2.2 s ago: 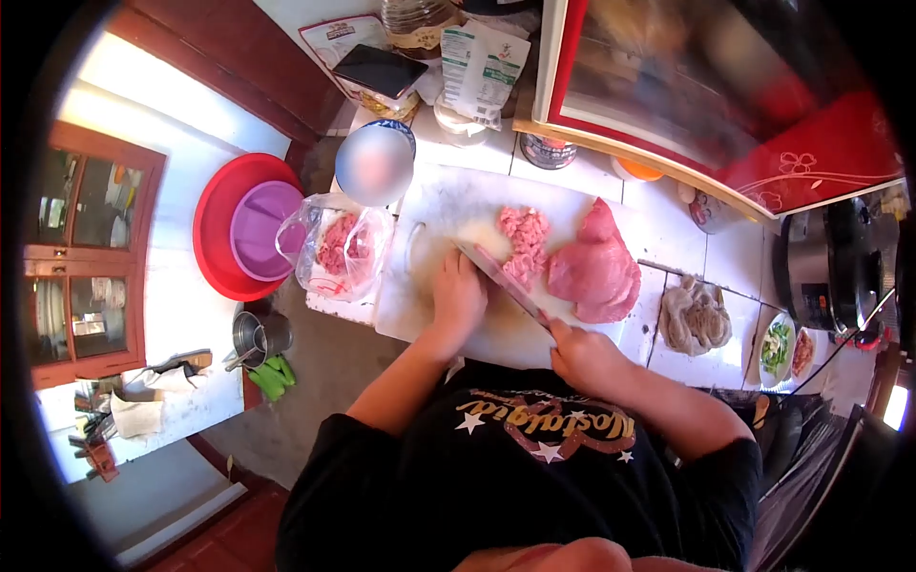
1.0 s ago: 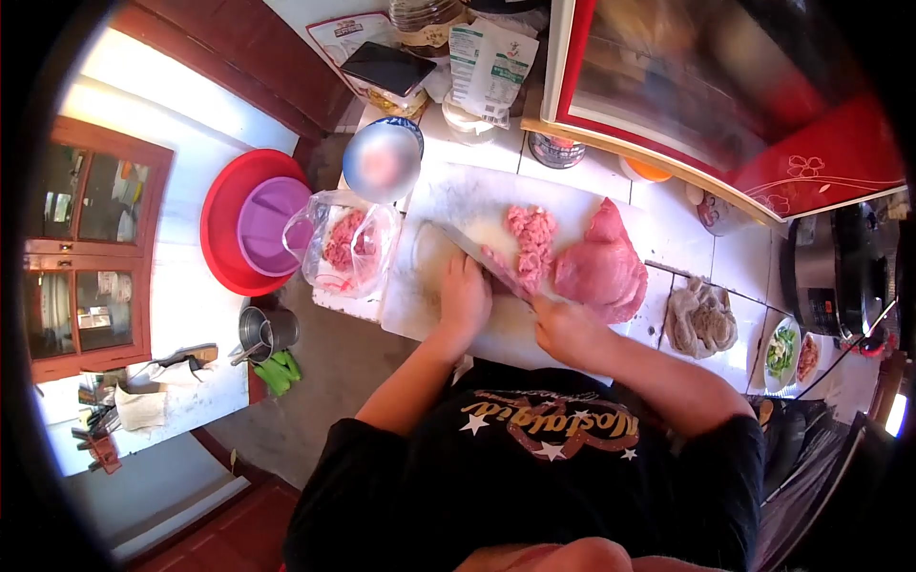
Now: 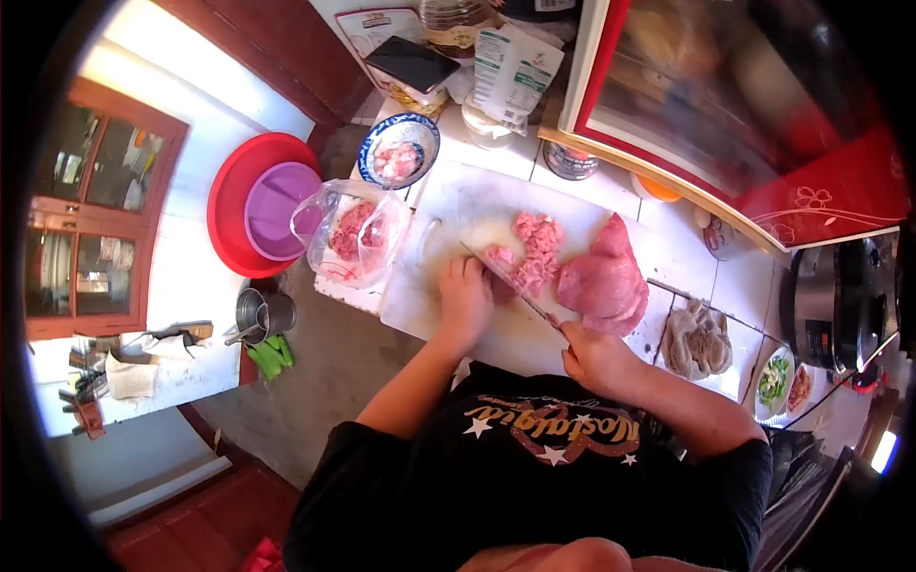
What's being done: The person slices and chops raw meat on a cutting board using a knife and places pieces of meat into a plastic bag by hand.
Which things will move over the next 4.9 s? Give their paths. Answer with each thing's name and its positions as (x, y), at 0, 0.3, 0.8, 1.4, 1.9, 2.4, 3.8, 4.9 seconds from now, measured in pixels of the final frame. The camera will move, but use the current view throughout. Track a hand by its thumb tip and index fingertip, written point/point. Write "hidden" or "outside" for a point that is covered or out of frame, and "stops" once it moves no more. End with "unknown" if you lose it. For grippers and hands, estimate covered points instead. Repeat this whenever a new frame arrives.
steel cleaver with wooden handle: (518, 289) (463, 237) (494, 269) (539, 251) (534, 262) (500, 252) (500, 257) (483, 244)
small strip of raw meat: (499, 289) (489, 287) (498, 289) (504, 286) (489, 285) (488, 280) (479, 287) (477, 294)
left hand: (487, 273)/(482, 266) (488, 276)/(485, 268) (485, 272)/(482, 267) (500, 275)/(499, 263) (490, 267)/(487, 260) (488, 266)/(486, 258) (478, 258)/(475, 245) (477, 261)/(478, 245)
right hand: (567, 353)/(563, 328) (509, 290)/(508, 274) (540, 328)/(536, 307) (563, 304)/(564, 299) (547, 322)/(556, 317) (510, 306)/(518, 296) (516, 311)/(524, 300) (499, 296)/(509, 272)

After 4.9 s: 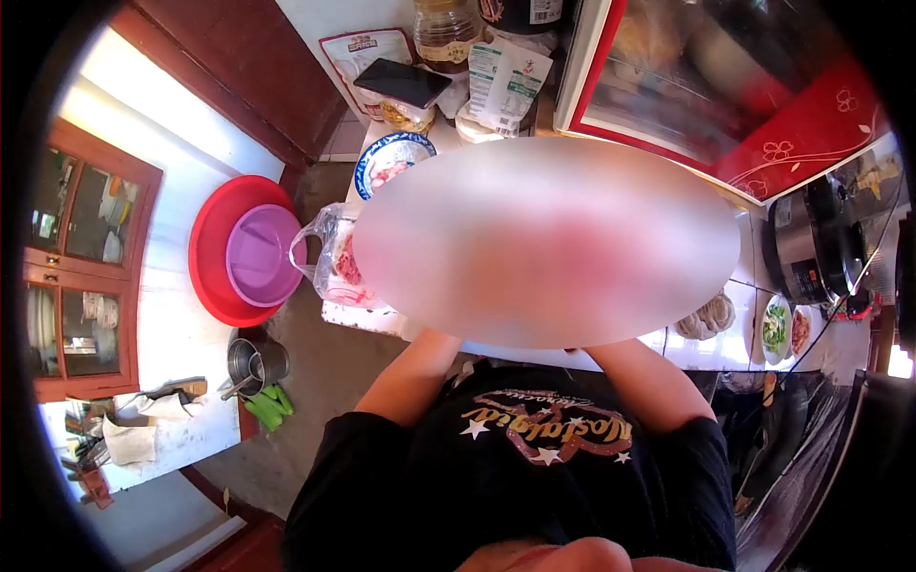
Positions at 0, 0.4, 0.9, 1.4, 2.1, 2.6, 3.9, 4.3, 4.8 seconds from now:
steel cleaver with wooden handle: (497, 244) (490, 242) (510, 273) (522, 288) (521, 286) (520, 285) (553, 242) (541, 275) (532, 289)
small strip of raw meat: (495, 295) (495, 298) (497, 296) (499, 296) (499, 296) (499, 296) (518, 266) (501, 272) (503, 277)
left hand: (493, 261)/(492, 246) (490, 258)/(485, 250) (490, 259)/(486, 252) (488, 260)/(484, 252) (483, 260)/(477, 250) (487, 260)/(483, 253) (512, 265)/(509, 247) (500, 265)/(493, 259) (503, 263)/(499, 247)
right hand: (522, 290)/(526, 266) (516, 295)/(522, 280) (536, 329)/(540, 307) (553, 346)/(556, 325) (534, 323)/(533, 300) (554, 339)/(557, 325) (580, 300)/(582, 298) (572, 331)/(576, 320) (564, 354)/(565, 332)

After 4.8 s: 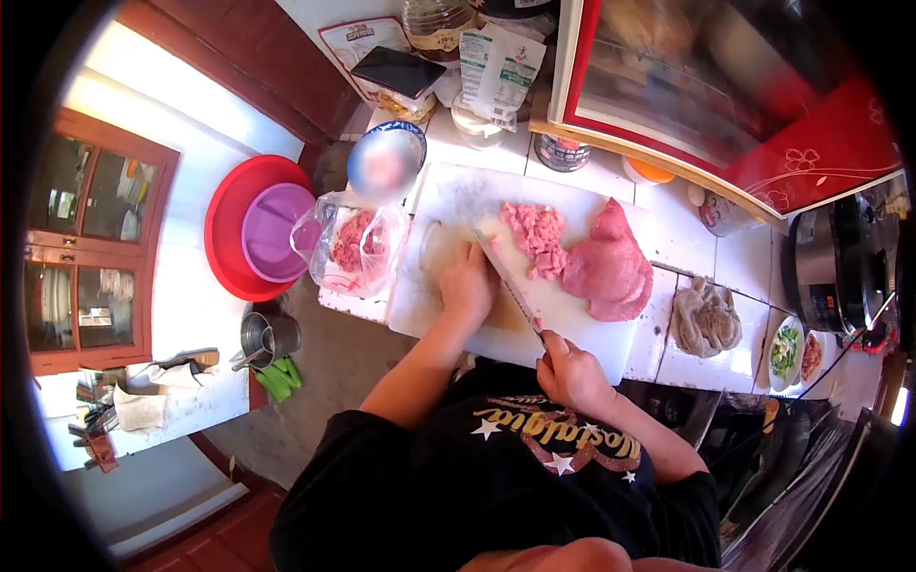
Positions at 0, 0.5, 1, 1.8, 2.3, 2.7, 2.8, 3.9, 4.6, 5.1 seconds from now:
steel cleaver with wooden handle: (517, 290) (475, 215) (496, 260) (486, 248) (480, 240) hidden hidden (531, 241) (513, 279) (505, 229)
left hand: (492, 260)/(488, 244) (492, 263)/(486, 254) (494, 265)/(484, 250) (493, 267)/(484, 256) (492, 266)/(482, 253) (487, 268)/(478, 258) (488, 268)/(478, 259) (485, 258)/(483, 243) (488, 263)/(482, 257) (497, 274)/(494, 270)
right hand: (544, 362)/(547, 338) (499, 267)/(506, 255) (530, 323)/(532, 306) (489, 283)/(496, 280) (514, 304)/(517, 287) (549, 342)/(546, 318) (545, 330)/(546, 318) (557, 300)/(559, 300) (547, 343)/(548, 325) (527, 277)/(536, 273)

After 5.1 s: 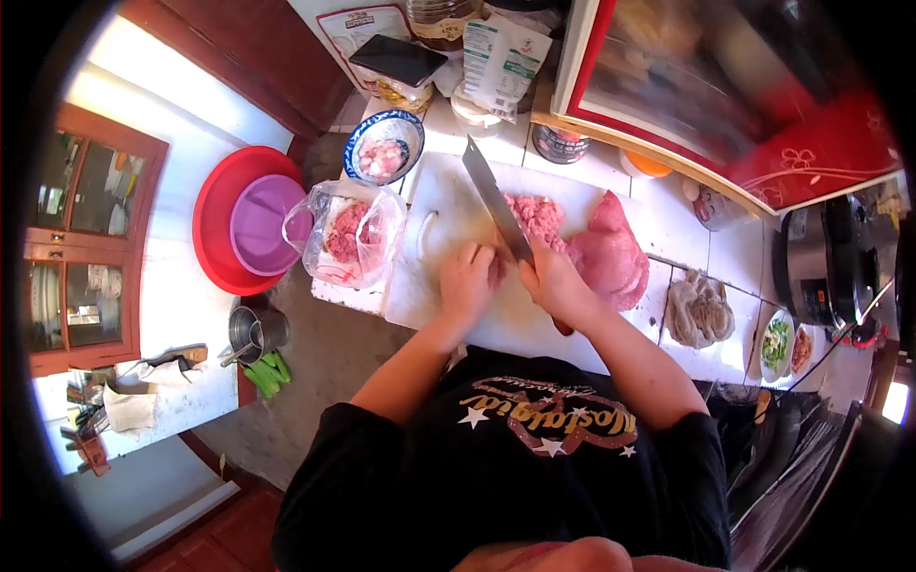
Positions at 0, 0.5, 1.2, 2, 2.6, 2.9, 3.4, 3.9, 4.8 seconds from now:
steel cleaver with wooden handle: (505, 219) (522, 267) (491, 225) (506, 227) (530, 254) (516, 280) (504, 254) (497, 228) (502, 251)
left hand: (496, 264)/(493, 260) (489, 261)/(484, 255) (490, 256)/(484, 252) (497, 271)/(489, 255) (485, 241)/(484, 225) (488, 243)/(484, 229) (488, 250)/(483, 236) (491, 248)/(482, 236) (487, 243)/(481, 235)
right hand: (527, 268)/(535, 264) (556, 332)/(561, 320) (525, 275)/(530, 264) (526, 277)/(533, 269) (542, 321)/(551, 321) (540, 342)/(547, 330) (527, 317)/(537, 308) (515, 281)/(523, 273) (526, 319)/(533, 312)

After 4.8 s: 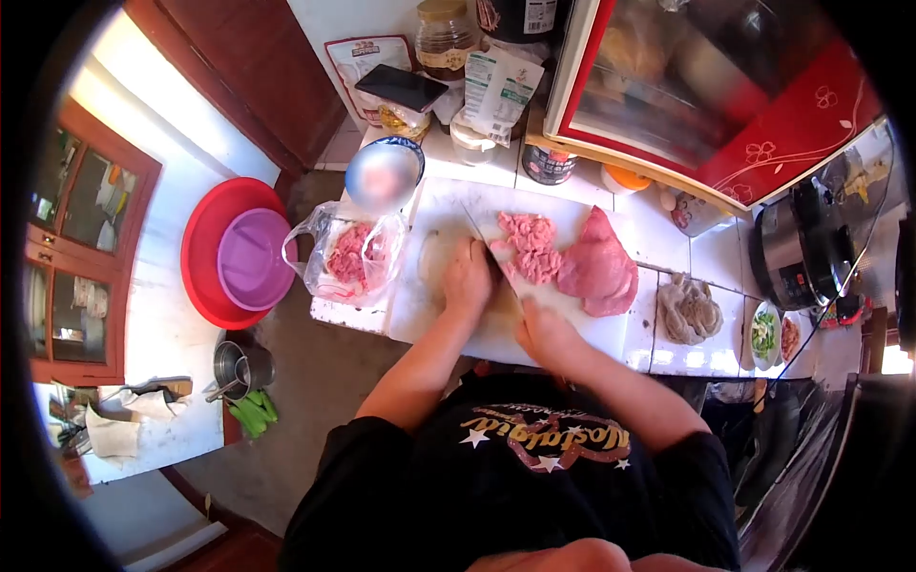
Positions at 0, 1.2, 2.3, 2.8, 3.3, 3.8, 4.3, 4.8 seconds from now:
steel cleaver with wooden handle: (499, 267) (514, 293) (502, 257) (475, 229) (474, 230) (496, 246) (523, 241) (490, 255)
left hand: (487, 258)/(482, 251) (475, 259)/(472, 249) (482, 259)/(471, 247) (482, 262)/(475, 253) (480, 264)/(474, 251) (475, 256)/(471, 252) (474, 242)/(468, 237) (486, 264)/(480, 250)
right hand: (526, 331)/(531, 324) (545, 351)/(551, 340) (534, 299)/(540, 294) (500, 265)/(503, 259) (503, 273)/(508, 270) (523, 289)/(525, 290) (550, 294)/(554, 296) (513, 306)/(518, 294)

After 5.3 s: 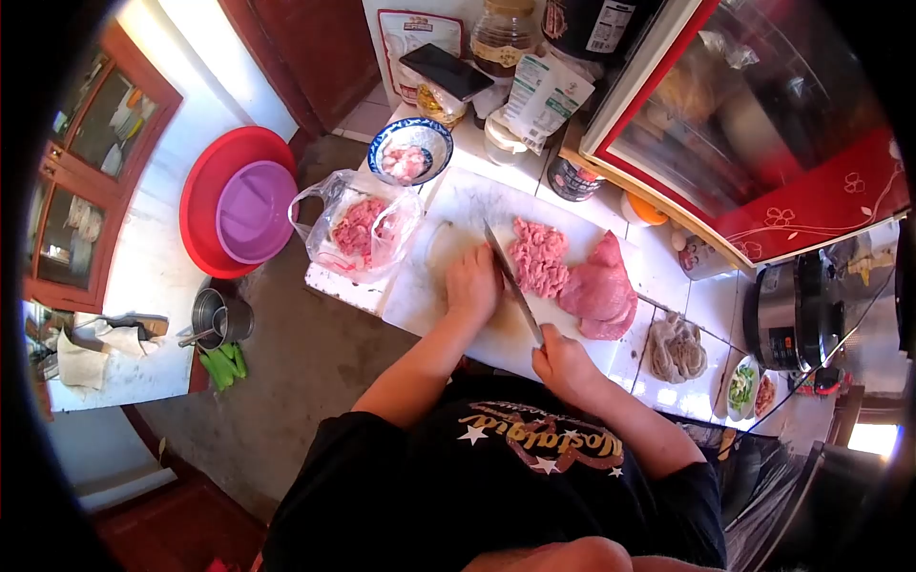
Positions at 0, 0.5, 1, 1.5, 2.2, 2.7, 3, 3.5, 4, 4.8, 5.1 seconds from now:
steel cleaver with wooden handle: (517, 290) (516, 289) (513, 258) (504, 234) (511, 279) (508, 251) (511, 281) (540, 236) (509, 288) (492, 227) (517, 304)
small strip of raw meat: (498, 275) (497, 275) (498, 274) (499, 287) (490, 282) (491, 281) (498, 277) (511, 270) (495, 282) (496, 292) (499, 302)
left hand: (490, 261)/(486, 247) (490, 264)/(484, 253) (490, 274)/(484, 261) (489, 277)/(485, 265) (483, 274)/(480, 270) (483, 277)/(480, 271) (483, 274)/(481, 272) (497, 261)/(490, 255) (493, 276)/(491, 269) (489, 283)/(487, 277) (485, 287)/(482, 278)
right hand: (536, 345)/(542, 336) (540, 349)/(547, 341) (536, 313)/(541, 313) (518, 280)/(524, 280) (536, 333)/(542, 333) (528, 297)/(530, 300) (527, 334)/(529, 336) (551, 290)/(550, 291) (520, 340)/(525, 336) (504, 276)/(508, 275) (541, 361)/(541, 356)

